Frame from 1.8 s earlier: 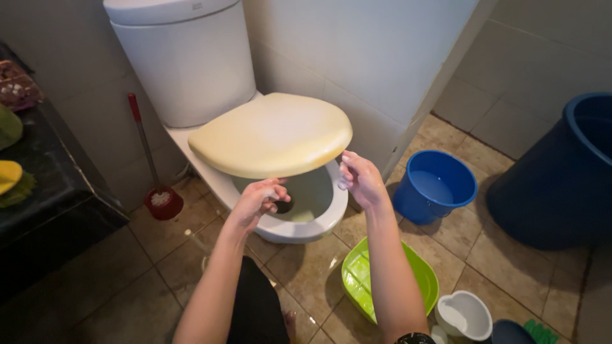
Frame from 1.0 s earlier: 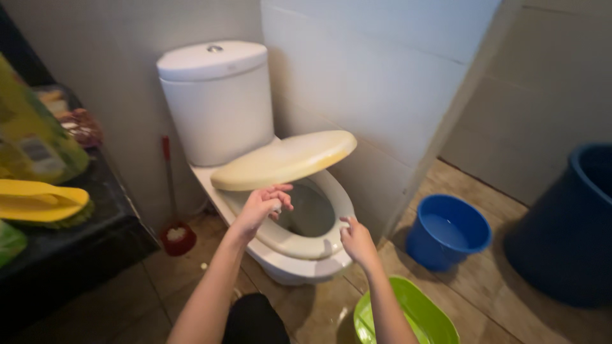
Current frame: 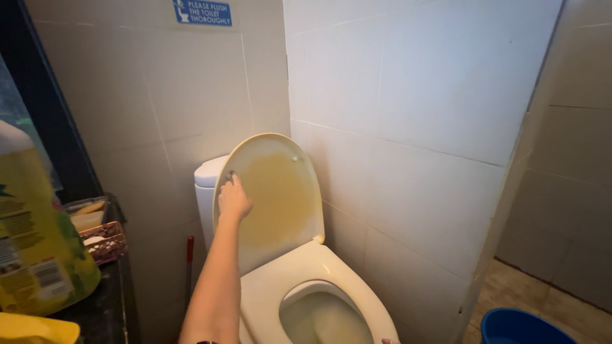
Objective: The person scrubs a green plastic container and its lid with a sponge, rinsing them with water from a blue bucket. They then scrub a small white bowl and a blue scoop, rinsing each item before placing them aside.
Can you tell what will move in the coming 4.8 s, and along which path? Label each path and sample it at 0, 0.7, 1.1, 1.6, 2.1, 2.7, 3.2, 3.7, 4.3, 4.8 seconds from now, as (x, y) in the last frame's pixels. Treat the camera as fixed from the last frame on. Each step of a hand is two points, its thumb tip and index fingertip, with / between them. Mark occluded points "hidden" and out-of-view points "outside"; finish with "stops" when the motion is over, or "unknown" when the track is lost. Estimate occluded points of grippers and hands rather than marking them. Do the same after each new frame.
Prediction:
yellowed toilet lid: (271, 199) (269, 226) hidden hidden hidden hidden hidden hidden hidden hidden
left hand: (246, 196)/(230, 170) outside outside outside outside outside outside outside outside outside
right hand: (378, 320)/(377, 304) outside outside outside outside outside outside outside outside outside

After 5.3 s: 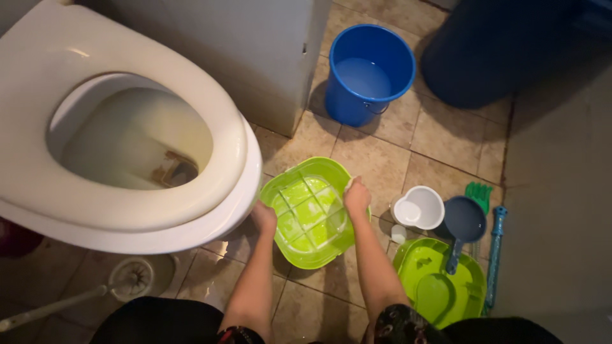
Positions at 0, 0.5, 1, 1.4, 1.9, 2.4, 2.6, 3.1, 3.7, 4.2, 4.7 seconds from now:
green plastic container: (311, 212) (307, 225) (310, 217) (321, 214) (323, 211) (321, 213) (320, 214) (318, 216) (317, 217) (320, 216) (324, 225)
soapy yellow sponge: (351, 184) (287, 174) (322, 168) (313, 157) (287, 219) (285, 207) (285, 248) (357, 237) (356, 218) (361, 190) (303, 174)
left hand: (266, 206)/(261, 199) (271, 193)/(260, 180) (266, 194)/(257, 182) (272, 216)/(258, 202) (274, 202)/(274, 190) (273, 208)/(269, 190) (272, 215)/(270, 193) (271, 218)/(270, 194) (271, 223)/(268, 200) (276, 219)/(271, 197) (276, 204)/(268, 194)
right hand: (350, 186)/(354, 179) (292, 182)/(288, 179) (322, 175)/(324, 169) (312, 163)/(315, 150) (283, 220)/(282, 215) (276, 206)/(281, 197) (285, 248)/(283, 242) (346, 242)/(349, 239) (352, 228)/(353, 224) (356, 201)/(355, 194) (305, 184)/(298, 177)

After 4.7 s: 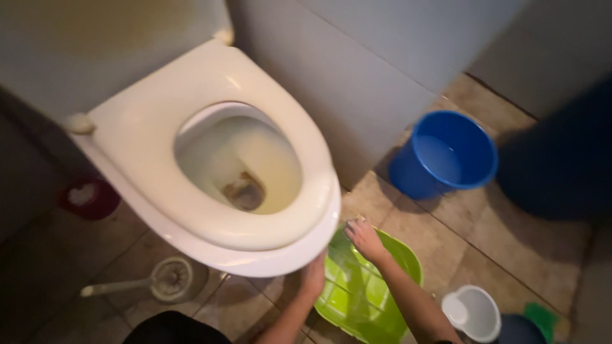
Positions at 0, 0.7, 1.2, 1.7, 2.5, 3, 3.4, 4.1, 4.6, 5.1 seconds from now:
green plastic container: (365, 285) (367, 265) (359, 258) (380, 249) (362, 252) (360, 256) (374, 253) (364, 256) (372, 253) (377, 244)
soapy yellow sponge: (354, 226) (401, 303) (413, 293) (390, 289) (388, 236) (389, 226) (364, 265) (403, 239) (376, 262) (359, 256)
left hand: (322, 249)/(317, 236) (321, 257)/(318, 239) (350, 277)/(343, 255) (362, 274)/(365, 271) (324, 247)/(325, 246) (332, 251)/(328, 256) (342, 246)/(332, 248) (341, 248)/(333, 253) (342, 249)/(335, 250) (339, 249)/(334, 260)
right hand: (354, 236)/(348, 227) (393, 311)/(397, 307) (402, 288)/(412, 288) (377, 288)/(390, 283) (369, 244)/(379, 228) (376, 239)/(377, 223) (359, 274)/(359, 258) (395, 240)/(404, 227) (366, 264)/(376, 246) (347, 260)/(357, 241)

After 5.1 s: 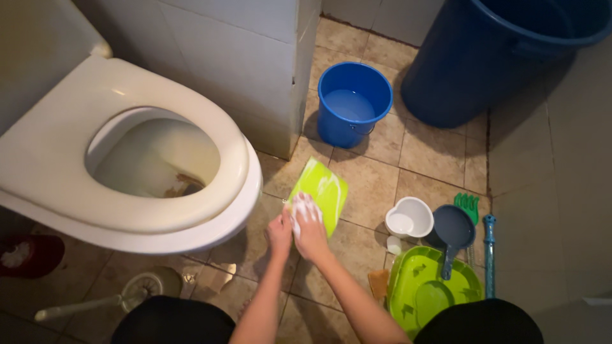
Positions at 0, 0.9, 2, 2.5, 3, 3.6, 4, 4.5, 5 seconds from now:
green plastic container: (318, 196) (310, 202) (311, 202) (320, 197) (320, 203) (319, 205) (319, 202) (317, 213) (319, 213)
soapy yellow sponge: (303, 209) (333, 174) (335, 177) (323, 227) (333, 203) (316, 178) (327, 174) (317, 237) (331, 229)
left hand: (287, 210)/(288, 222) (289, 212)/(291, 224) (290, 215)/(294, 229) (307, 181)/(303, 183) (301, 226)/(302, 220) (296, 230)/(298, 228) (297, 231)/(298, 225) (302, 198)/(297, 202) (301, 195)/(297, 201)
right hand: (294, 216)/(298, 197) (324, 176)/(329, 164) (328, 185)/(331, 171) (318, 237)/(317, 217) (322, 209)/(329, 192) (308, 185)/(311, 170) (318, 182)/(322, 166) (311, 243)/(313, 223) (323, 232)/(326, 217)

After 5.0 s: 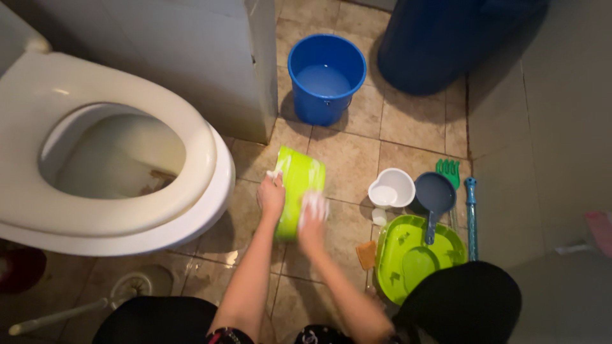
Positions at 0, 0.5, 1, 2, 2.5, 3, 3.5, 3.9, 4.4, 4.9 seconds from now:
green plastic container: (299, 191) (296, 197) (294, 196) (288, 193) (290, 197) (290, 196) (287, 195) (284, 195) (290, 197) (291, 195)
soapy yellow sponge: (313, 205) (316, 158) (318, 183) (307, 209) (332, 217) (307, 216) (300, 206) (305, 169) (314, 229) (399, 208)
left hand: (280, 175)/(276, 181) (280, 176)/(276, 180) (278, 175)/(276, 179) (273, 181)/(274, 187) (273, 183)/(273, 189) (270, 183)/(274, 184) (272, 186)/(273, 187) (271, 185)/(270, 186) (270, 184)/(271, 187) (280, 185)/(276, 183)
right hand: (305, 210)/(307, 194) (313, 163)/(315, 155) (311, 189)/(314, 173) (302, 218)/(301, 203) (326, 222)/(339, 211) (301, 222)/(298, 211) (294, 211)/(291, 199) (300, 174)/(300, 164) (306, 230)/(314, 225) (393, 205)/(404, 203)

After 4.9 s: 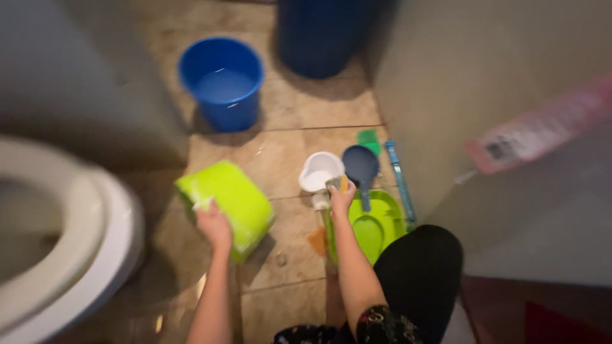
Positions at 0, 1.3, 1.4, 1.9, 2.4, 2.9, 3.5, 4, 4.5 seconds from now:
green plastic container: (228, 206) (226, 206) (228, 206) (227, 210) (230, 208) (226, 204) (231, 213) (229, 219) (230, 194)
soapy yellow sponge: (338, 183) (284, 173) (285, 176) (250, 187) (191, 173) (201, 180) (262, 230) (237, 188) (265, 183)
left hand: (212, 201)/(208, 200) (217, 198)/(204, 200) (218, 199)/(205, 200) (203, 204)/(206, 203) (204, 205)/(209, 205) (205, 202)/(205, 202) (209, 196)/(200, 198) (206, 203)/(206, 208) (235, 213)/(221, 203)
right hand: (331, 183)/(341, 178) (287, 176)/(287, 167) (286, 176)/(286, 170) (247, 191)/(247, 182) (187, 177)/(185, 173) (200, 194)/(193, 174) (252, 240)/(249, 221) (234, 201)/(230, 185) (259, 190)/(266, 175)

